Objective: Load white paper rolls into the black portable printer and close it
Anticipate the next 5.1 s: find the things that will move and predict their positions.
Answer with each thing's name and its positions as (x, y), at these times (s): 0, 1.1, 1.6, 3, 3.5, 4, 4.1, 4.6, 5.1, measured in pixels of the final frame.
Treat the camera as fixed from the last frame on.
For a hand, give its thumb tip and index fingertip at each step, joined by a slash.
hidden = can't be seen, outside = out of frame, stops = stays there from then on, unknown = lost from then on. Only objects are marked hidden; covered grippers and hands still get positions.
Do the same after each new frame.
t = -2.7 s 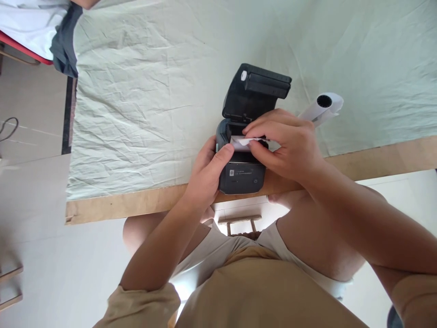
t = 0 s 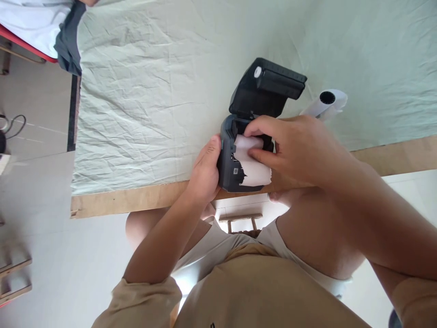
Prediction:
white paper roll with narrow core: (249, 148) (282, 125) stops
white paper roll with wide core: (321, 106) (321, 106) (321, 106) (262, 127) (246, 133) (240, 147) (244, 149) (248, 167) (247, 171)
left hand: (216, 123)/(230, 143) (212, 124)/(228, 136) (214, 126)/(225, 137) (220, 129)/(230, 138) (219, 133)/(231, 136) (245, 153)/(227, 132) (247, 155)/(228, 130) (248, 154)/(228, 132) (242, 144)/(236, 139)
right hand: (254, 148)/(246, 142) (272, 138)/(273, 114) (315, 111)/(316, 85) (259, 124)/(250, 126) (257, 132)/(247, 142) (249, 176)/(254, 165) (272, 155)/(272, 134) (277, 148)/(296, 168) (251, 154)/(276, 169)

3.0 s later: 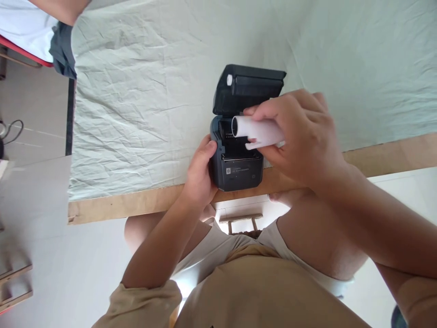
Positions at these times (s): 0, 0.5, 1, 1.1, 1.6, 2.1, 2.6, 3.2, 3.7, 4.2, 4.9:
white paper roll with wide core: (258, 129) (242, 136) (236, 151) (241, 151) (246, 170) (244, 173) (245, 171) (241, 154) (243, 145) (386, 67) (333, 107)
left hand: (216, 132)/(226, 140) (215, 135)/(227, 138) (242, 156)/(224, 134) (244, 158)/(224, 132) (245, 157)/(225, 134) (239, 147)/(233, 142) (211, 128)/(228, 136) (209, 130)/(221, 143) (213, 128)/(226, 145) (213, 127)/(228, 144) (210, 126)/(228, 139)
right hand: (256, 126)/(246, 128) (253, 134)/(244, 144) (246, 179)/(251, 168) (269, 158)/(268, 138) (274, 150)/(293, 170) (249, 156)/(274, 171) (251, 156)/(274, 168) (273, 144)/(302, 151) (248, 144)/(253, 147) (393, 59)/(325, 120) (299, 112)/(313, 105)

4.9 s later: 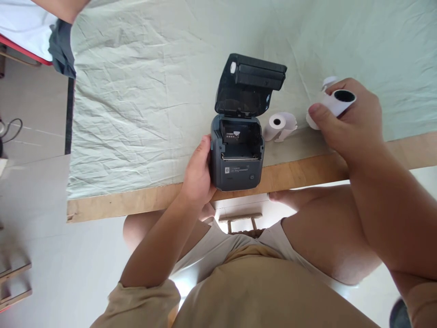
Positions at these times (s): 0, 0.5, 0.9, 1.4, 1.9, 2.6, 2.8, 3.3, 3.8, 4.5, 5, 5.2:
white paper roll with narrow core: (276, 127) (276, 127) (276, 125) (294, 116) (251, 133) (240, 150) (242, 151) (245, 170) (244, 167) (240, 144) (242, 144) (367, 68)
white paper roll with wide core: (332, 106) (312, 107) (319, 102) stops
left hand: (209, 124)/(228, 138) (214, 127)/(228, 138) (209, 123)/(227, 139) (211, 125)/(228, 143) (227, 134)/(234, 139) (242, 150)/(225, 134) (244, 156)/(225, 133) (240, 150)/(225, 132) (218, 126)/(230, 133) (208, 125)/(219, 141) (213, 125)/(226, 140) (214, 125)/(227, 140)
right hand: (298, 111)/(312, 104) (304, 126)/(312, 82) (273, 138)/(271, 108) (283, 129)/(285, 102) (256, 134)/(248, 139) (253, 173)/(255, 167) (266, 141)/(275, 112) (257, 150)/(249, 117) (251, 152)/(245, 116) (269, 121)/(272, 122) (249, 150)/(232, 140) (342, 77)/(317, 81)

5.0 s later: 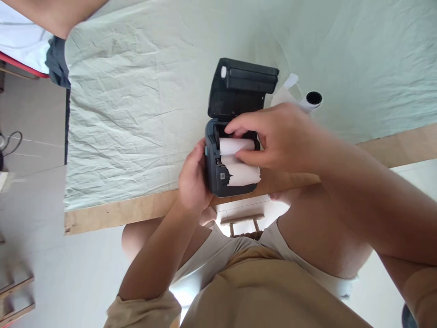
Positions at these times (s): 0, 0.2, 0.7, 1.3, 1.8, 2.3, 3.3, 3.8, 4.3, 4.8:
white paper roll with narrow core: (237, 148) (356, 68) (372, 76) hidden hidden (329, 115) stops
white paper roll with wide core: (309, 102) (309, 102) (309, 102) (305, 103) (310, 101) (276, 133) (279, 134) (277, 131) (286, 130) (228, 142)
left hand: (207, 130)/(221, 144) (207, 130)/(222, 144) (205, 127)/(221, 143) (207, 127)/(222, 143) (206, 128)/(222, 143) (203, 128)/(221, 143) (207, 132)/(220, 144) (201, 128)/(221, 144) (226, 140)/(226, 140) (225, 143)/(227, 139)
right hand: (244, 153)/(227, 144) (332, 78)/(308, 82) (326, 92)/(344, 75) (296, 114)/(300, 90) (293, 116)/(298, 93) (274, 144)/(260, 128) (272, 142)/(262, 123) (270, 139)/(257, 119) (270, 147)/(284, 132) (246, 144)/(239, 145)

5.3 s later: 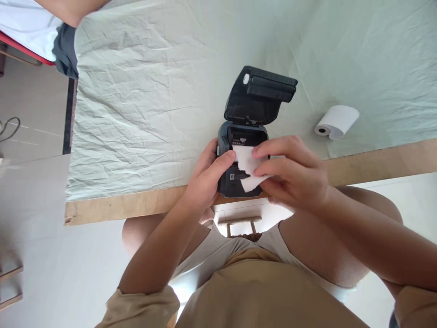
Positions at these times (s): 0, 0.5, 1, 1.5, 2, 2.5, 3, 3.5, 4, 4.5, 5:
white paper roll with wide core: (247, 159) (242, 155) (245, 158) (246, 159) (249, 180) (246, 176) (239, 175) (243, 146) (373, 79) (313, 116) (293, 120)
left hand: (235, 143)/(237, 144) (243, 151)/(232, 136) (241, 150)/(234, 137) (249, 165)/(231, 137) (245, 154)/(234, 138) (219, 130)/(231, 133) (216, 123)/(222, 150) (218, 127)/(226, 147) (205, 120)/(229, 142) stops
right hand: (261, 163)/(256, 176) (244, 178)/(245, 180) (260, 169)/(252, 183) (276, 149)/(291, 101) (257, 154)/(248, 122) (252, 154)/(245, 120) (250, 167)/(251, 126) (249, 140)/(248, 145) (341, 91)/(332, 89) (284, 126)/(295, 117) (334, 106)/(343, 81)

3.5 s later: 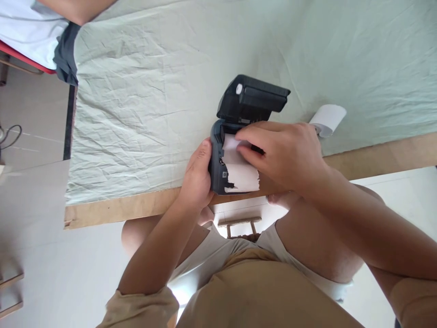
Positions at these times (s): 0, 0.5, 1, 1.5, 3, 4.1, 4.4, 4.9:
white paper roll with narrow core: (327, 120) (327, 120) (327, 120) (327, 120) (328, 109) (320, 128) (318, 119) (317, 123)
white paper roll with wide core: (237, 148) (353, 82) (303, 117) (285, 121) stops
left hand: (211, 130)/(220, 149) (197, 123)/(223, 144) (199, 125)/(223, 146) (198, 124)/(224, 147) (191, 124)/(225, 140) (188, 123)/(225, 131) (185, 126)/(225, 133) (188, 125)/(225, 137)
right hand: (242, 142)/(242, 146) (323, 93)/(317, 91) (275, 127)/(286, 118) (322, 107)/(330, 83) (302, 119)/(309, 106) (307, 142)/(303, 120) (304, 136)/(306, 111) (308, 140)/(299, 114)

